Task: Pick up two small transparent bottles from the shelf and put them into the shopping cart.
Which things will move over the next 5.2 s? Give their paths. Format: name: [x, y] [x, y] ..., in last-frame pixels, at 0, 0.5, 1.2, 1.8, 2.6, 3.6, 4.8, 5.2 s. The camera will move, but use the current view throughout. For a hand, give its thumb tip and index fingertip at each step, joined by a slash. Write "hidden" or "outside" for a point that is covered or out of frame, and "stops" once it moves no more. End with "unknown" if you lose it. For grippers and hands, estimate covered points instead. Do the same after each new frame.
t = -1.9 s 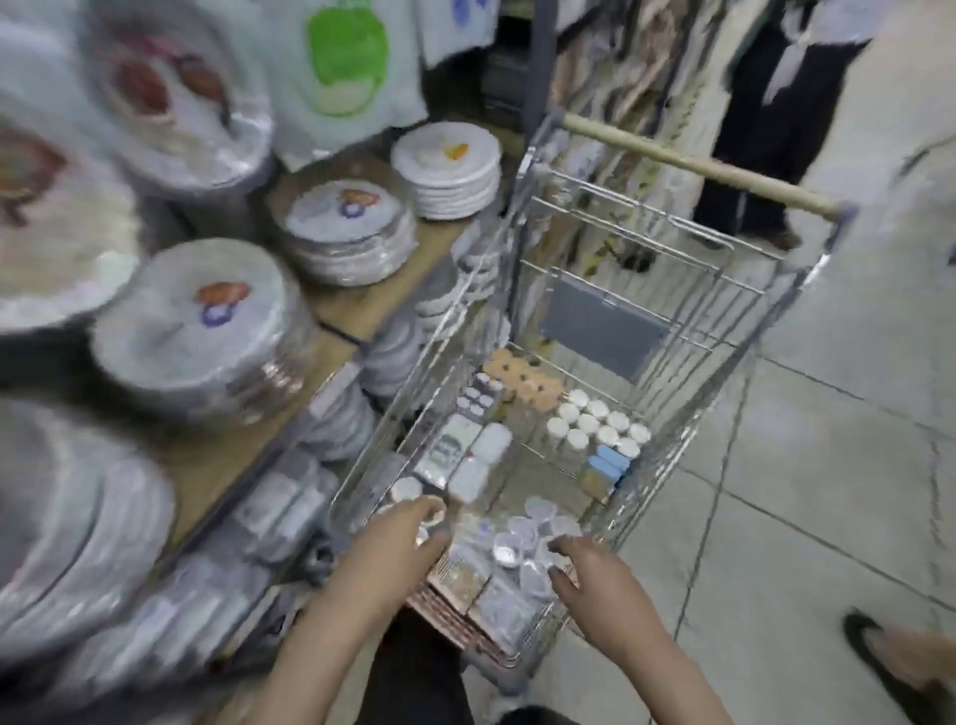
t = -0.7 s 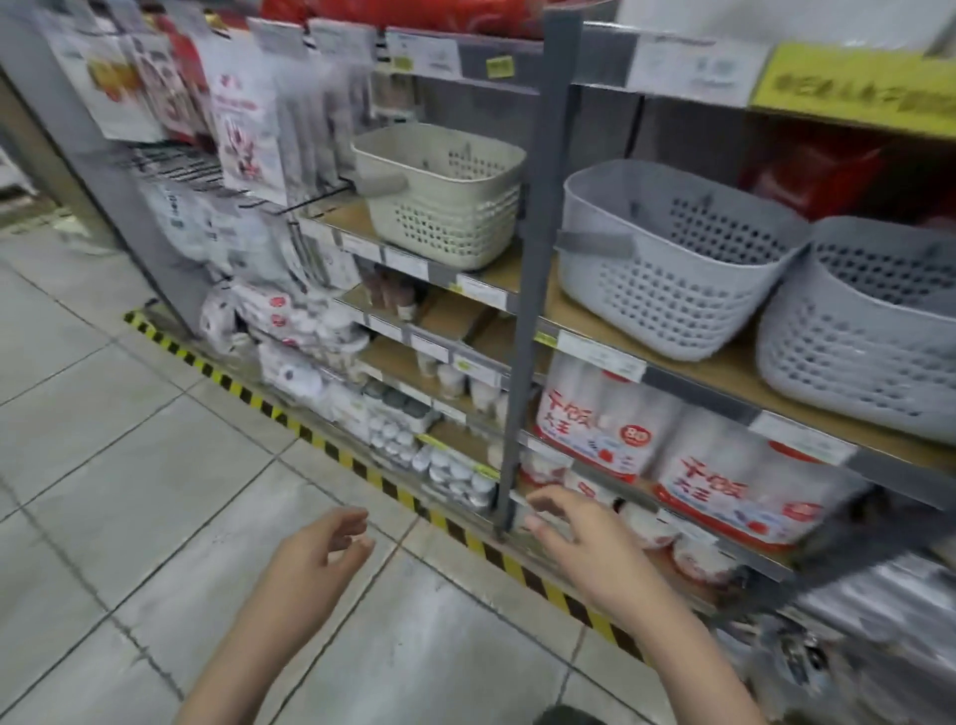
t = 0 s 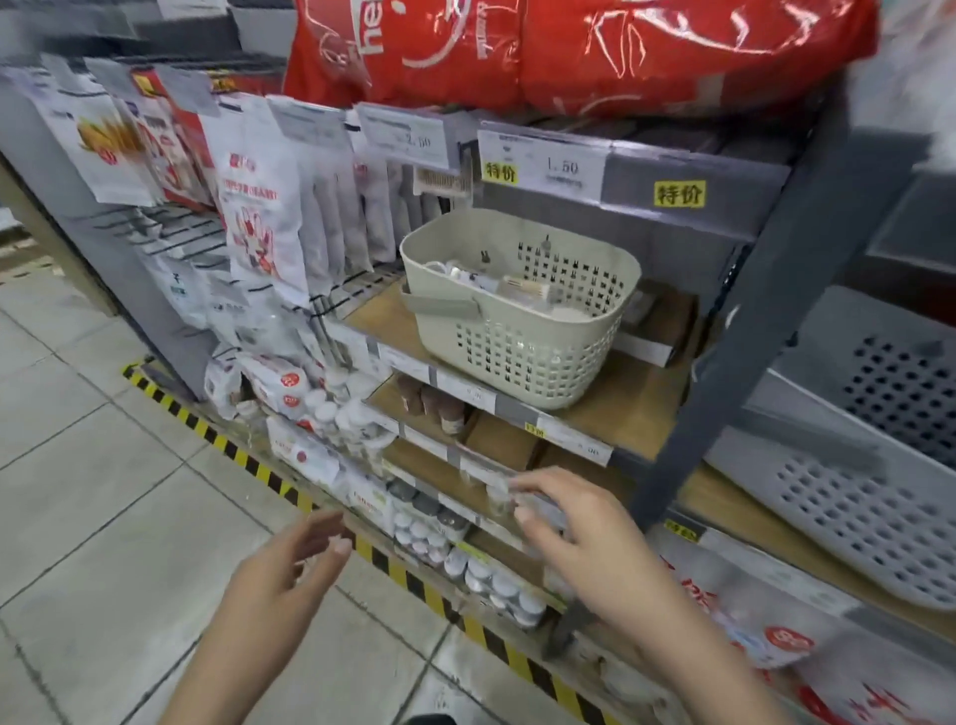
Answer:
clear floss pick box with yellow and blue label: hidden [452, 255] [504, 318] [494, 285] [473, 241] [423, 226] outside outside
left hand: [353, 526]/[357, 502] [379, 237]/[399, 228] [489, 314]/[504, 302] [495, 280]/[488, 258] [480, 224]/[468, 211] [418, 216]/[425, 208] outside unknown
right hand: [513, 490]/[497, 470] [542, 280]/[538, 268] [523, 314]/[539, 295] [541, 304]/[546, 295] [518, 314]/[532, 311] [530, 324]/[548, 289] unknown

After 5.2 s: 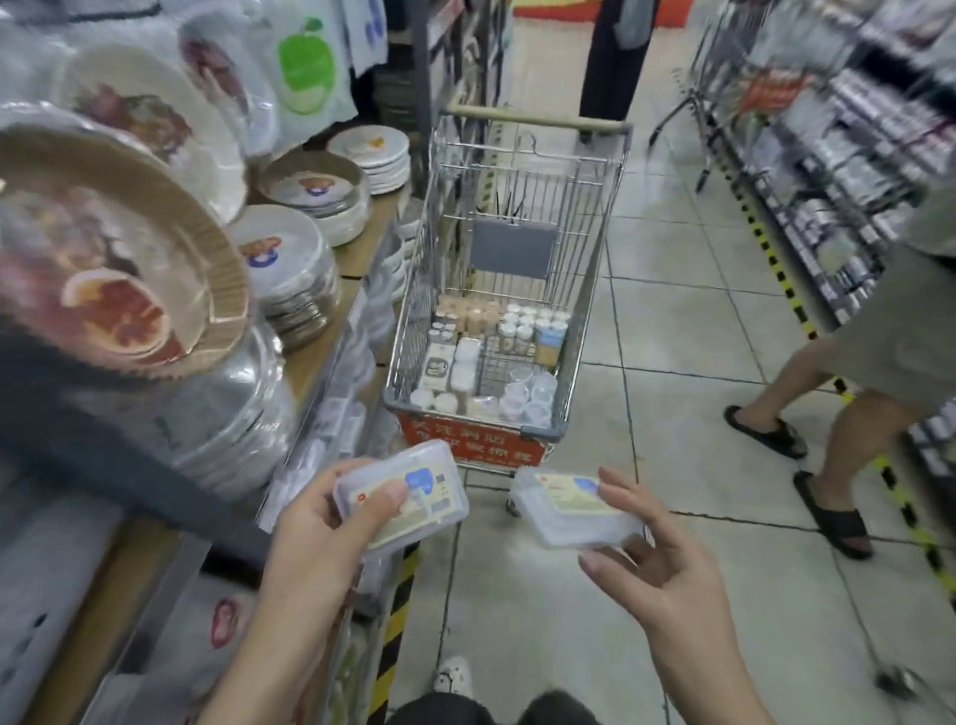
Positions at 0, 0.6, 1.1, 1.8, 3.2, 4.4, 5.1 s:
clear floss pick box with yellow and blue label: [400, 498] [452, 343] [468, 367] [481, 392] [482, 395] [493, 347] hidden
clear floss pick box with yellow and blue label: [575, 508] [561, 334] [530, 336] [525, 366] [483, 387] [491, 344] hidden
left hand: [408, 483]/[402, 467] [455, 337]/[448, 335] [472, 361]/[459, 369] [480, 389]/[471, 385] [472, 391]/[482, 390] [410, 396]/[409, 391] outside
right hand: [568, 560]/[588, 499] [576, 351]/[577, 322] [542, 348]/[553, 336] [533, 379]/[542, 372] [490, 400]/[494, 399] [502, 378]/[498, 381] outside

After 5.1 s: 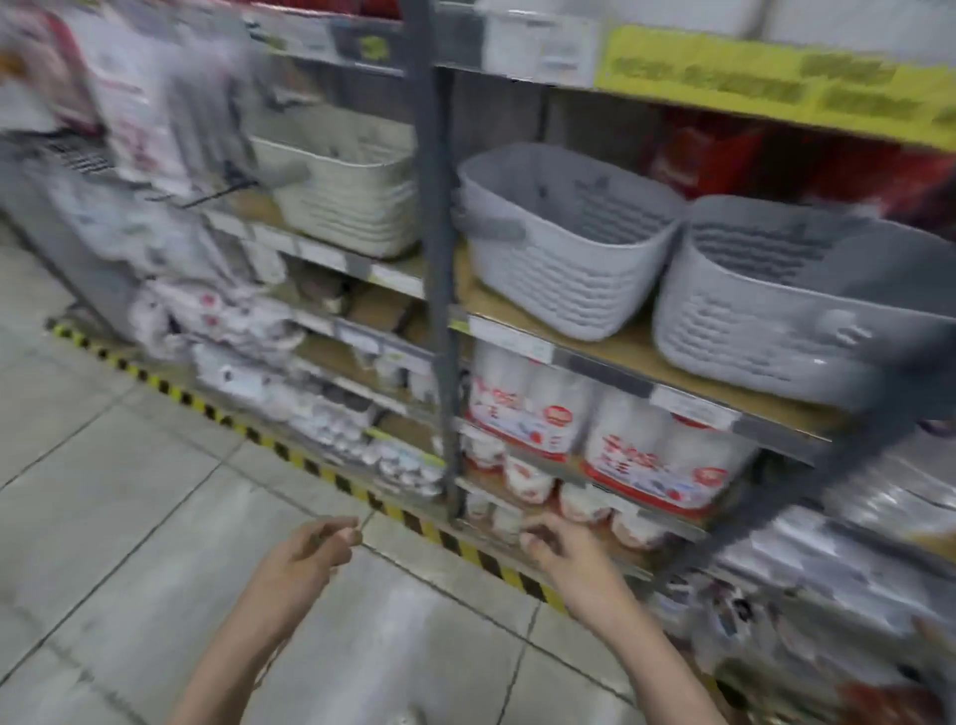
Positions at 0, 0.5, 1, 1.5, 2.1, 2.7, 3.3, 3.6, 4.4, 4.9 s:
small clear bottle with heart-shaped lid: hidden hidden [275, 148] [275, 148] [275, 148] [283, 154] [291, 159] [288, 156] [284, 118] [255, 80]
small clear bottle with heart-shaped lid: hidden hidden [322, 168] [322, 168] [322, 167] [350, 154] [350, 147] [348, 141] [353, 129] [329, 139]
left hand: [355, 530]/[362, 527] [248, 375]/[261, 369] [194, 231]/[202, 223] [247, 102]/[258, 98] [284, 131]/[301, 114] [278, 156]/[307, 165] [288, 166]/[315, 171] [281, 159]/[311, 164] [280, 134]/[309, 120] [270, 124]/[277, 78]
right hand: [519, 537]/[510, 539] [353, 390]/[342, 386] [304, 188]/[293, 178] [338, 140]/[339, 138] [312, 178]/[326, 164] [334, 165]/[356, 143] [334, 166]/[352, 131] [332, 160]/[350, 121] [334, 148]/[353, 118] [314, 152]/[329, 106]

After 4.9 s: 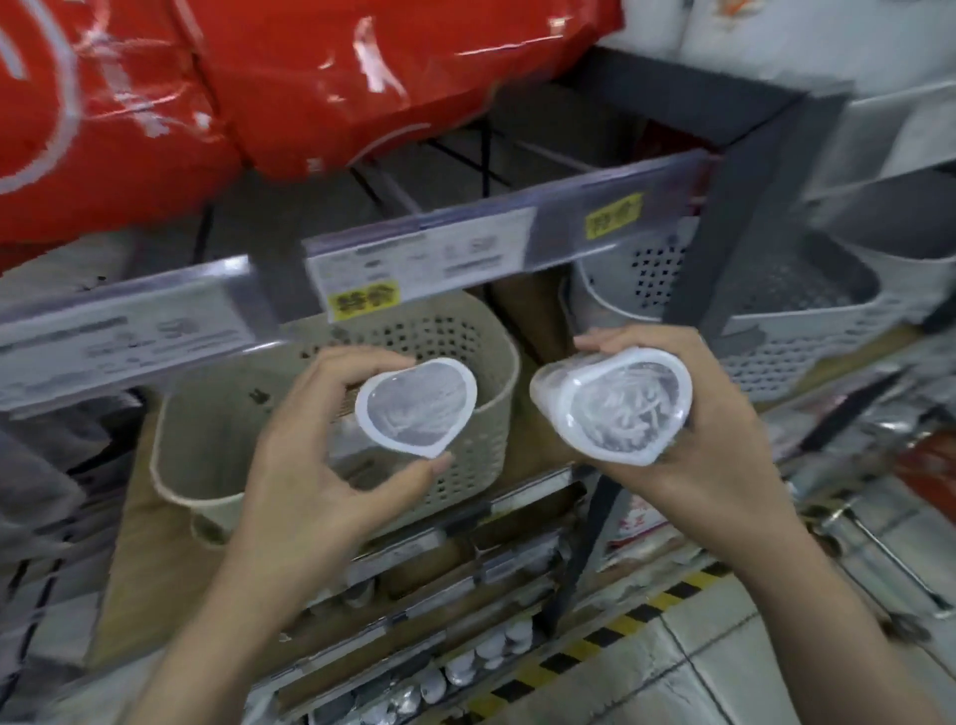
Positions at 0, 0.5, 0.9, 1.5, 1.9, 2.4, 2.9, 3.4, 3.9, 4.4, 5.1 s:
small clear bottle with heart-shaped lid: [415, 408] outside outside outside outside outside outside outside outside outside outside
small clear bottle with heart-shaped lid: [612, 405] outside outside outside outside outside outside outside outside outside outside
left hand: [476, 464]/[444, 369] outside outside outside outside outside outside outside outside outside outside
right hand: [575, 443]/[605, 353] outside outside outside outside outside outside outside outside outside outside

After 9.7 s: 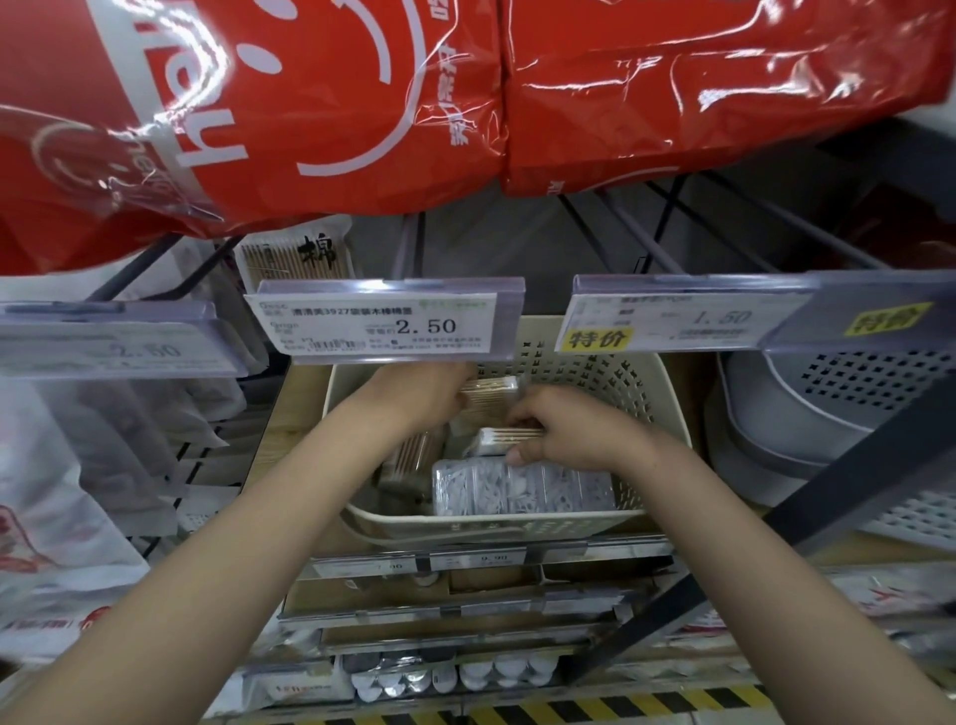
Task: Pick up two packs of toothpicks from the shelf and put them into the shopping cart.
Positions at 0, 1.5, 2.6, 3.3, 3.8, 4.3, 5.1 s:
clear pack of wooden swab sticks: [487, 398] [641, 434] outside outside outside outside outside
pack of wooden swab sticks with white printed label: [505, 441] [803, 525] outside outside outside outside outside
left hand: [468, 385]/[474, 375] [577, 472]/[593, 462] outside outside outside outside outside
right hand: [501, 461]/[501, 439] [798, 540]/[797, 495] outside outside outside outside outside

